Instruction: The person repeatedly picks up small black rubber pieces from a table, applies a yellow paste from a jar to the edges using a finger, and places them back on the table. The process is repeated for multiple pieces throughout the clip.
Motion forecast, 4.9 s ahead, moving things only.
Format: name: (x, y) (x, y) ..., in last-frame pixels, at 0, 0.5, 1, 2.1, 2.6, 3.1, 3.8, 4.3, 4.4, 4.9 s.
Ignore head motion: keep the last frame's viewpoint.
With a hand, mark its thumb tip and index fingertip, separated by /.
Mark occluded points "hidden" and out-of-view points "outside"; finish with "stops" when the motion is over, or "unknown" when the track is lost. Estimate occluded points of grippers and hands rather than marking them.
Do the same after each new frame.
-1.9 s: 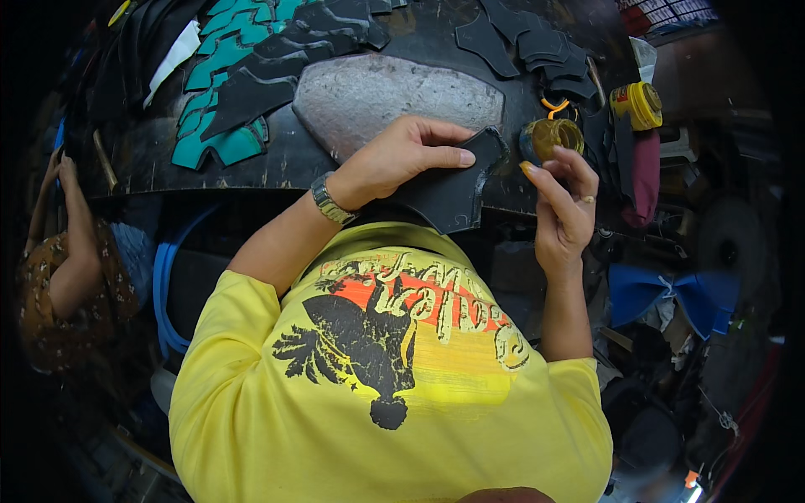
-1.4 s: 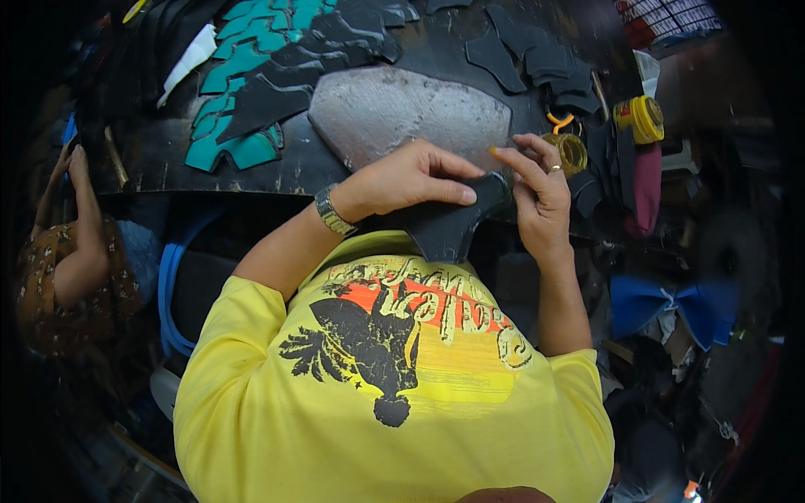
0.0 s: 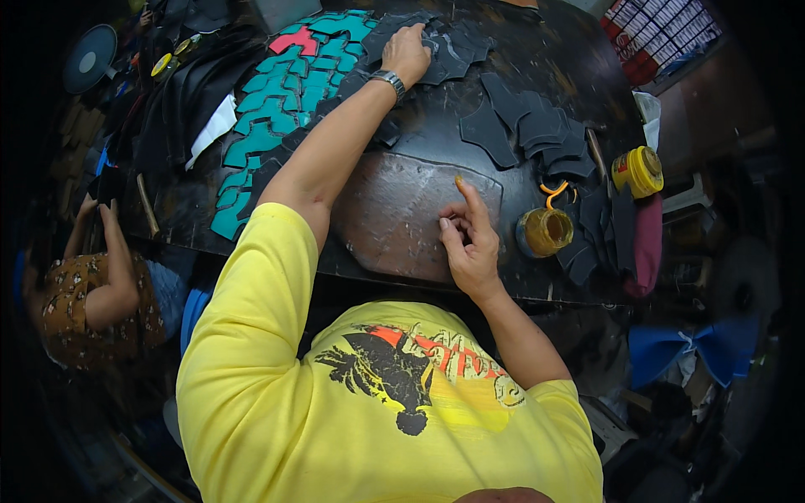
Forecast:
black rubber piece: (506, 99) (506, 99) (506, 99) (506, 99) (515, 109) (455, 192) (416, 200) (442, 245) (439, 261) (436, 281)
left hand: (426, 47)/(421, 26) (421, 87)/(413, 52) (424, 69)/(420, 43) (423, 58)/(418, 46) (510, 127)/(512, 107) (419, 174)/(434, 167) (417, 197)/(415, 164) (459, 241)/(461, 234) (459, 243)/(465, 244) (462, 259)/(477, 243)
right hand: (445, 225)/(459, 181) (443, 226)/(457, 181) (443, 225)/(458, 181) (443, 225)/(459, 180) (452, 226)/(474, 185) (499, 261)/(493, 233) (581, 240)/(569, 227) (516, 250)/(512, 218) (510, 247)/(500, 217) (498, 243)/(478, 219)

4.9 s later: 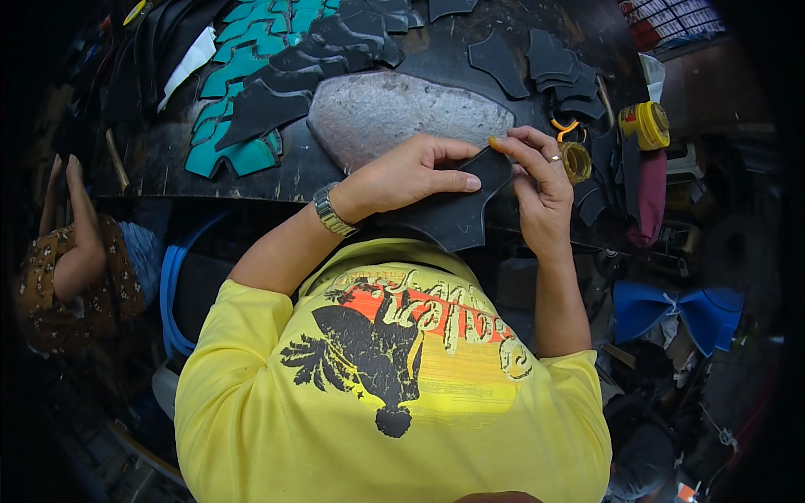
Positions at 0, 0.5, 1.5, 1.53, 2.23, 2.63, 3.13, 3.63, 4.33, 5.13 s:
black rubber piece: (453, 207) (450, 212) (456, 203) (457, 204) (463, 189) (462, 188) (456, 187) (451, 171) (418, 131) (441, 16)
left hand: (479, 186)/(491, 171) (476, 188)/(490, 173) (474, 169)/(488, 165) (474, 168)/(487, 165) (472, 161)/(483, 157) (476, 157)/(487, 152) (464, 152)/(481, 151) (453, 136)/(465, 128) (422, 115)/(411, 79) (436, 15)/outside
right hand: (515, 172)/(497, 143) (510, 175)/(499, 154) (518, 195)/(500, 173) (516, 195)/(497, 174) (597, 185)/(584, 164) (548, 206)/(531, 170) (506, 215)/(493, 191) (515, 207)/(499, 181) (485, 177)/(513, 130) (476, 167)/(515, 123)

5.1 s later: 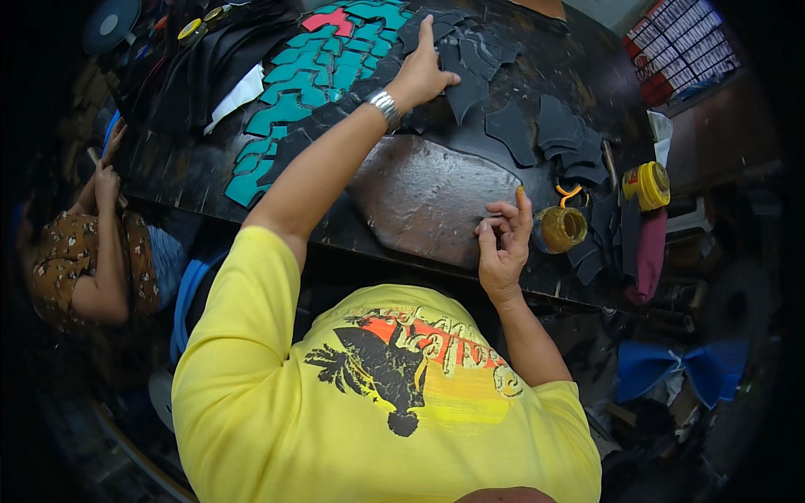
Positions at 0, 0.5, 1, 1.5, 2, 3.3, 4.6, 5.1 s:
black rubber piece: (509, 130) (509, 130) (509, 130) (509, 130) (509, 130) (496, 166) (543, 120) (533, 113)
stack of black rubber pieces: (629, 234) (629, 234) (629, 234) (629, 234) hidden (634, 225) (559, 151) (559, 151)
left hand: (459, 83)/(426, 17) (457, 66)/(457, 22) (475, 204)/(484, 157) (439, 252)/(448, 198) (485, 176)/(478, 145) (521, 165)/(527, 144) (536, 131)/(525, 99) (529, 100)/(525, 100)
right hand: (484, 228)/(520, 189) (478, 229)/(512, 191) (479, 226)/(516, 190) (467, 229)/(493, 181) (636, 181)/(672, 159) (645, 238)/(675, 222) (620, 191)/(610, 178) (550, 232)/(564, 227)

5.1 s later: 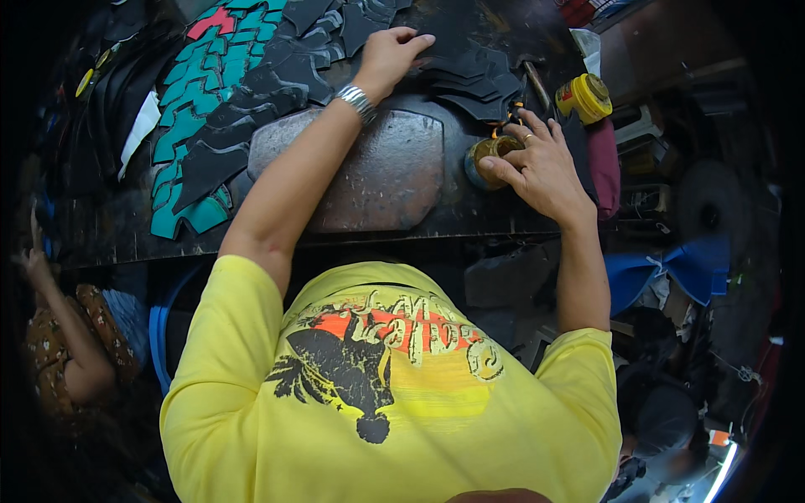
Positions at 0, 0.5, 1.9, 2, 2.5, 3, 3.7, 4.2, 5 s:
black rubber piece: (440, 50) (404, 133) (380, 229) (383, 231) (382, 234) (378, 220) (380, 204) (371, 186) (255, 42)
left hand: (432, 38)/(429, 39) (382, 146)/(385, 133) (402, 208)/(408, 194) (403, 211)/(409, 193) (401, 212)/(409, 187) (392, 187)/(404, 173) (389, 163)/(402, 154) (373, 150)/(387, 139) (254, 22)/(257, 12)
right hand: (488, 167)/(503, 158) (529, 197)/(525, 172) (450, 183)/(445, 141) (445, 187)/(427, 165) (437, 188)/(414, 170) (458, 203)/(444, 178) (433, 211)/(411, 186) (443, 231)/(422, 218) (372, 188)/(383, 131)

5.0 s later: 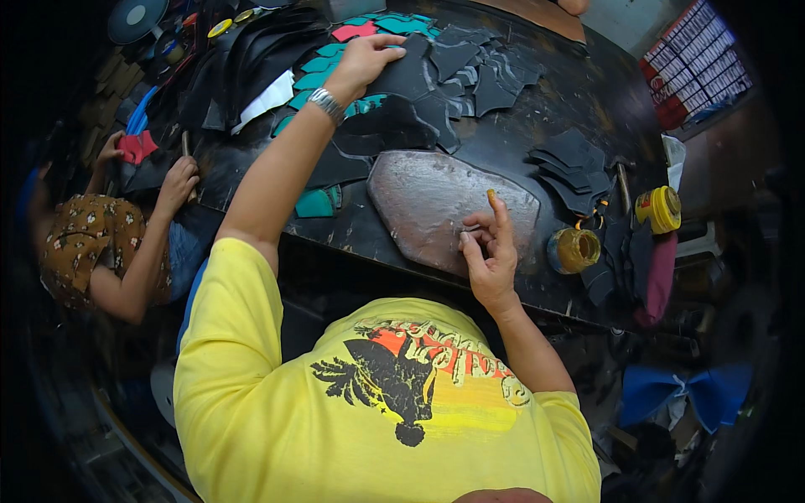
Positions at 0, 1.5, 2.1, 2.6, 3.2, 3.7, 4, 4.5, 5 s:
black rubber piece: (405, 73) (476, 99) stops
black rubber piece: (567, 147) (568, 143) (524, 172) (515, 265) (490, 271) (484, 272) (481, 282) (483, 271) (490, 266)
left hand: (405, 52)/(408, 43) (562, 153)/(552, 123) (513, 168)/(523, 121) (504, 263)/(540, 218) (505, 266)/(515, 250) (498, 262)/(512, 249) (498, 271)/(513, 260) (502, 252)/(516, 245) (506, 242)/(518, 235)
right hand: (466, 239)/(491, 194) (643, 267)/(617, 251) (615, 237)/(607, 228) (589, 283)/(623, 244) (540, 256)/(570, 216) (558, 259)/(550, 239) (536, 260)/(529, 241) (542, 271)/(539, 252) (532, 266)/(532, 241)

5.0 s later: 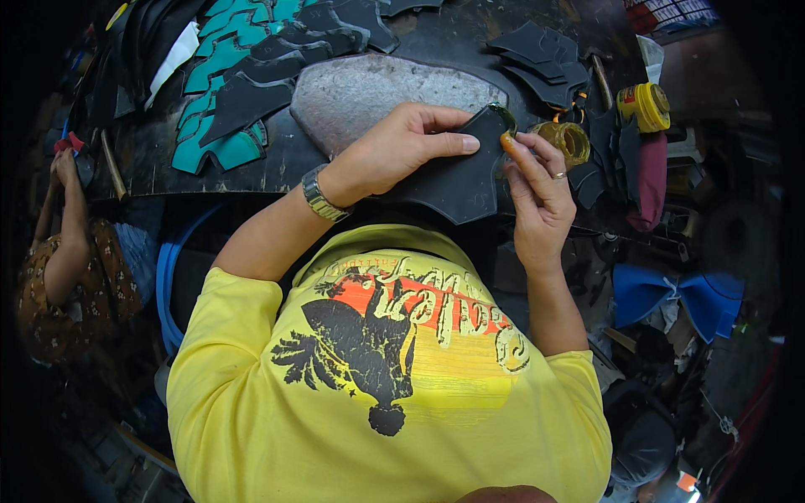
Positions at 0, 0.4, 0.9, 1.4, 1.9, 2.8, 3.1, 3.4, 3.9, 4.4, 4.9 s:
black rubber piece: (459, 176) (459, 165) (440, 133) (416, 116) (401, 24) (405, 0) (405, 0) (405, 0) (405, 0) hidden hidden
black rubber piece: (523, 40) (523, 40) (523, 40) (523, 40) (523, 40) (529, 47) (529, 37) (525, 37) (521, 4) (410, 161) (362, 203)
left hand: (475, 145)/(488, 135) (470, 132)/(483, 130) (446, 100)/(459, 90) (415, 91)/(420, 67) (389, 31)/(379, 1) (506, 60)/(491, 43) (511, 55)/(499, 34) (506, 56)/(497, 29) (508, 22)/(497, 1) (388, 127)/(422, 104) (339, 156)/(373, 129)
right hand: (510, 170)/(507, 140) (498, 185)/(490, 163) (518, 196)/(521, 174) (455, 169)/(500, 106) (450, 117)/(500, 72) (456, 140)/(493, 91) (597, 165)/(596, 136) (592, 165)/(583, 146) (611, 165)/(602, 148) (482, 130)/(516, 61) (425, 162)/(440, 84)

